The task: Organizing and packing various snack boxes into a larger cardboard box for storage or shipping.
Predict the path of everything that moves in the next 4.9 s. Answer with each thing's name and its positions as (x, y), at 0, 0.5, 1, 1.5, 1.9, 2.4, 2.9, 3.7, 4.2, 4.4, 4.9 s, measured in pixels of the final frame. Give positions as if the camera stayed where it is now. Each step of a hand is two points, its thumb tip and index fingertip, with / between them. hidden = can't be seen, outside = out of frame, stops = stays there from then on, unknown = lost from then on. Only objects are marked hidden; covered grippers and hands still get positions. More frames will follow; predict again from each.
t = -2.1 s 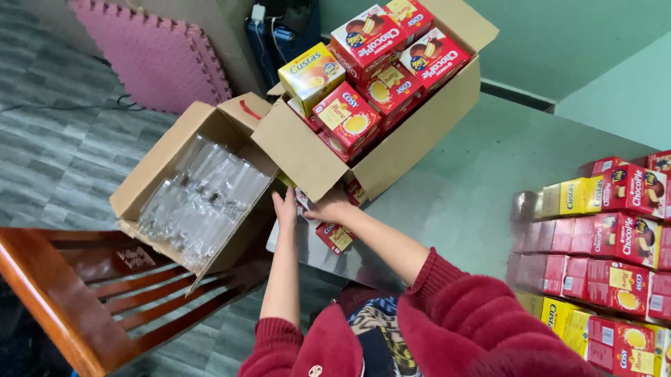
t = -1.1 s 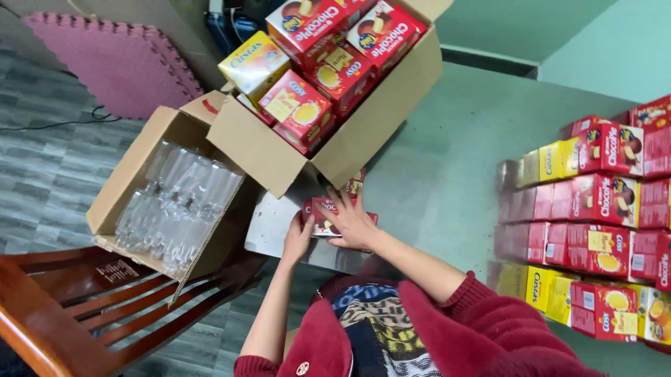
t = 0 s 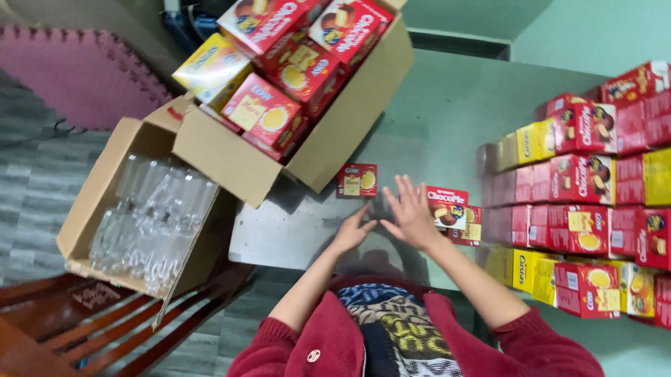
red Cosy Marie biscuit box: (356, 180) (356, 180) (356, 180) (356, 180) (356, 180) (356, 180) (365, 188) (472, 225) (602, 322) (604, 325) (638, 335)
yellow Custas box: (233, 189) (233, 189) (233, 189) (233, 189) (254, 199) (305, 207) (330, 202) (430, 189) (503, 264) (519, 282) (564, 311)
left hand: (378, 220)/(369, 204) (259, 226)/(243, 210) (258, 205)/(237, 181) (243, 201)/(231, 185) (257, 209)/(244, 197) (326, 221)/(294, 213) (338, 221)/(312, 214) (411, 213)/(396, 189) (478, 249)/(473, 238) (497, 267)/(491, 253) (533, 321)/(535, 274)
right hand: (380, 220)/(381, 187) (269, 232)/(244, 210) (264, 225)/(237, 194) (261, 239)/(228, 209) (270, 247)/(248, 212) (325, 223)/(303, 197) (364, 206)/(359, 166) (487, 232)/(472, 219) (557, 318)/(635, 328) (567, 321)/(630, 327) (626, 345)/(648, 351)

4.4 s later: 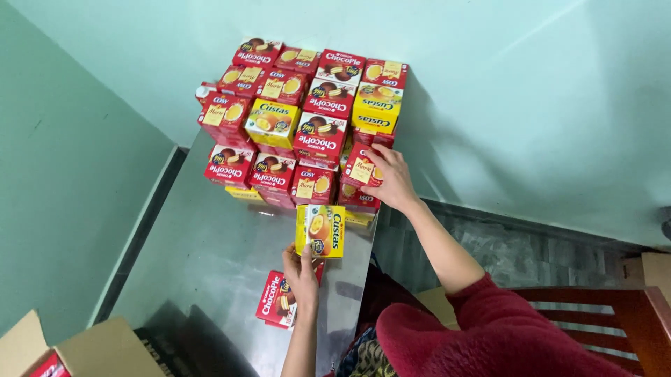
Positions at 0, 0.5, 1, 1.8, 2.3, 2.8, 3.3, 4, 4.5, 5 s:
red ChocoPie box: (279, 298) (279, 298) (279, 298) (279, 298) (279, 298) (285, 294) (278, 275) (309, 179) (315, 177) (315, 177)
red ChocoPie box: (253, 329) (253, 329) (253, 329) (253, 329) (253, 329) (253, 329) (253, 329) (253, 329) (253, 329) (286, 305)
red Cosy Marie biscuit box: (364, 168) (362, 157) (366, 153) stops
yellow Custas box: (320, 230) (336, 211) (367, 188) stops
left hand: (305, 246)/(298, 242) (346, 233)/(312, 219) (356, 203)/(339, 168) (357, 206)/(342, 171) (334, 229)/(312, 198) (310, 310)/(265, 287) (291, 296)/(253, 263) (313, 198)/(284, 183) (311, 259)/(285, 235) (311, 320)/(269, 295)
right hand: (362, 190)/(364, 153) (368, 168)/(374, 153) (373, 207)/(389, 173) (372, 188)/(385, 171) (336, 207)/(342, 183) (314, 298)/(277, 274) (300, 280)/(271, 257) (310, 199)/(312, 171) (302, 233)/(294, 220) (319, 295)/(281, 286)

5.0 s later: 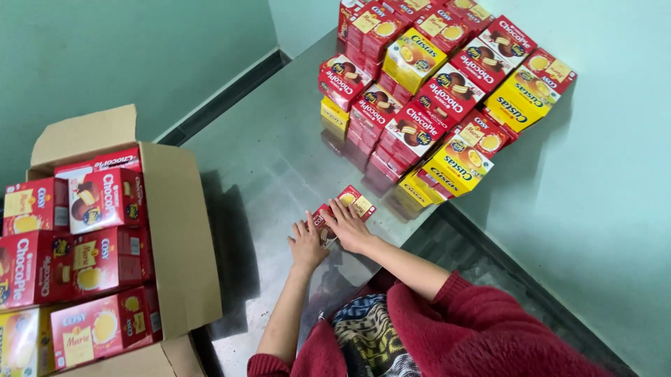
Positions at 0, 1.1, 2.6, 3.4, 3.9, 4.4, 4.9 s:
red ChocoPie box: (324, 226) (331, 173) (382, 99) stops
red Cosy Marie biscuit box: (354, 204) (354, 204) (354, 204) (349, 210) (331, 170) (330, 146) (331, 76)
left hand: (329, 254)/(307, 213) (324, 200)/(283, 173) (376, 123)/(356, 114) (342, 210)/(327, 211) (330, 185)/(312, 168) (319, 153)/(314, 133) (321, 89)/(298, 87)
right hand: (347, 239)/(321, 211) (352, 197)/(347, 150) (386, 142)/(386, 106) (346, 212)/(356, 196) (343, 185)/(347, 167) (329, 155)/(355, 112) (340, 76)/(362, 62)

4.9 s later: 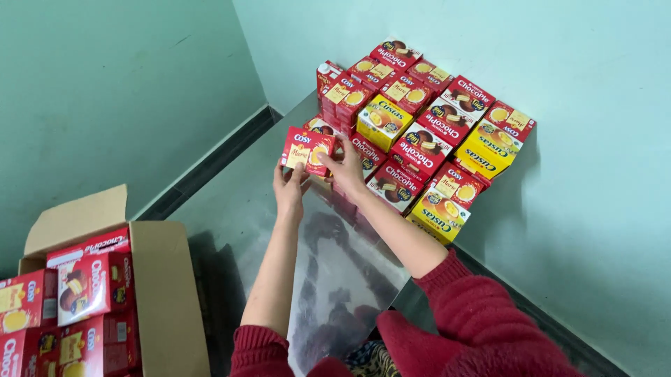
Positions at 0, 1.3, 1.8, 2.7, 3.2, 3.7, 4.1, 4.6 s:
red Cosy Marie biscuit box: (308, 151) (320, 131) stops
large cardboard box of snacks: (94, 309) (94, 309) outside outside (144, 346) (149, 369) (235, 294) (235, 294)
red ChocoPie box: (89, 288) (89, 288) (89, 288) (89, 288) (89, 288) (89, 288) (212, 316) (226, 302)
left hand: (300, 162)/(279, 159) (276, 216)/(251, 195) (199, 306)/(157, 305) (186, 332)/(186, 323) (206, 356)/(211, 348) outside/(221, 373) (232, 360)/(220, 352) (251, 334)/(202, 332)
right hand: (316, 151)/(337, 134) (264, 196)/(261, 181) (158, 310)/(143, 307) (197, 307)/(192, 306) (234, 331)/(226, 329) (233, 350)/(222, 353) (210, 294)/(216, 262) (228, 297)/(227, 256)

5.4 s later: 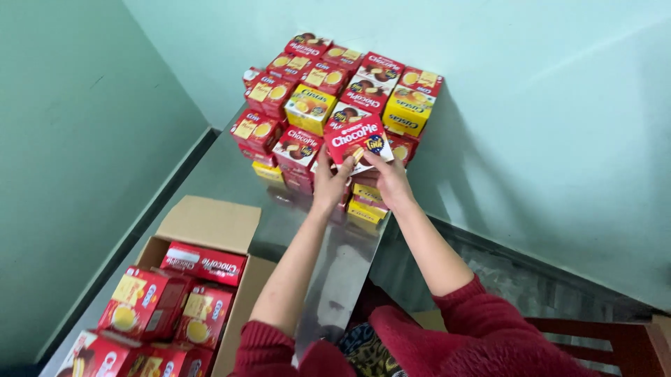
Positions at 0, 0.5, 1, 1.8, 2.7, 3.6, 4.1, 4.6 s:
red ChocoPie box: (358, 142) (406, 133) (400, 134) (393, 141) stops
red ChocoPie box: (94, 359) (94, 359) (94, 359) (94, 359) (93, 346) (257, 148) (253, 127) (252, 123)
left hand: (350, 157)/(323, 141) (389, 148)/(384, 129) (380, 182)/(390, 150) (209, 257)/(192, 238) (79, 365)/outside (266, 159)/(244, 168) (277, 151)/(264, 142) (344, 174)/(342, 176)
right hand: (361, 149)/(369, 149) (398, 155)/(424, 144) (392, 158)/(403, 138) (224, 245)/(212, 219) (146, 338)/(95, 305) (257, 141)/(260, 124) (249, 145)/(246, 124) (248, 110)/(250, 102)

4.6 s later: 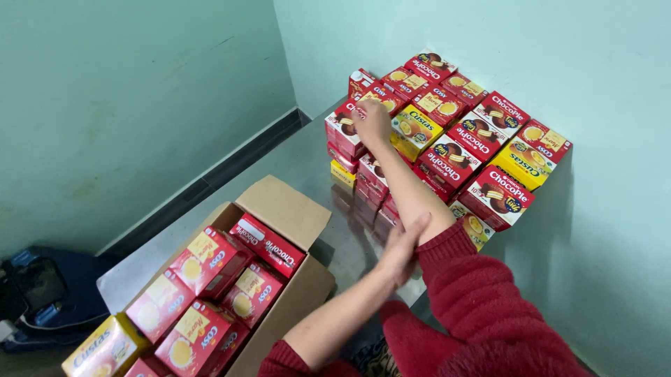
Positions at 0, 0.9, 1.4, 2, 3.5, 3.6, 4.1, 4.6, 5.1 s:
red Cosy Marie biscuit box: (204, 261) (204, 261) (204, 261) hidden (255, 248) (259, 246) (323, 204) (393, 162) (388, 155)
left hand: (431, 213)/(423, 210) (420, 285)/(403, 300) (400, 314)/(405, 312) (69, 274)/(58, 253) (252, 279)/(235, 222) (262, 274)/(221, 227) (328, 241)/(296, 210) (396, 185)/(363, 161) (396, 187)/(389, 169)
right hand: (351, 113)/(355, 105) (263, 146)/(257, 141) (276, 134)/(270, 130) (210, 314)/(198, 314) (274, 246)/(273, 216) (283, 244)/(283, 216) (335, 206)/(348, 175) (403, 174)/(416, 162) (392, 185)/(398, 168)

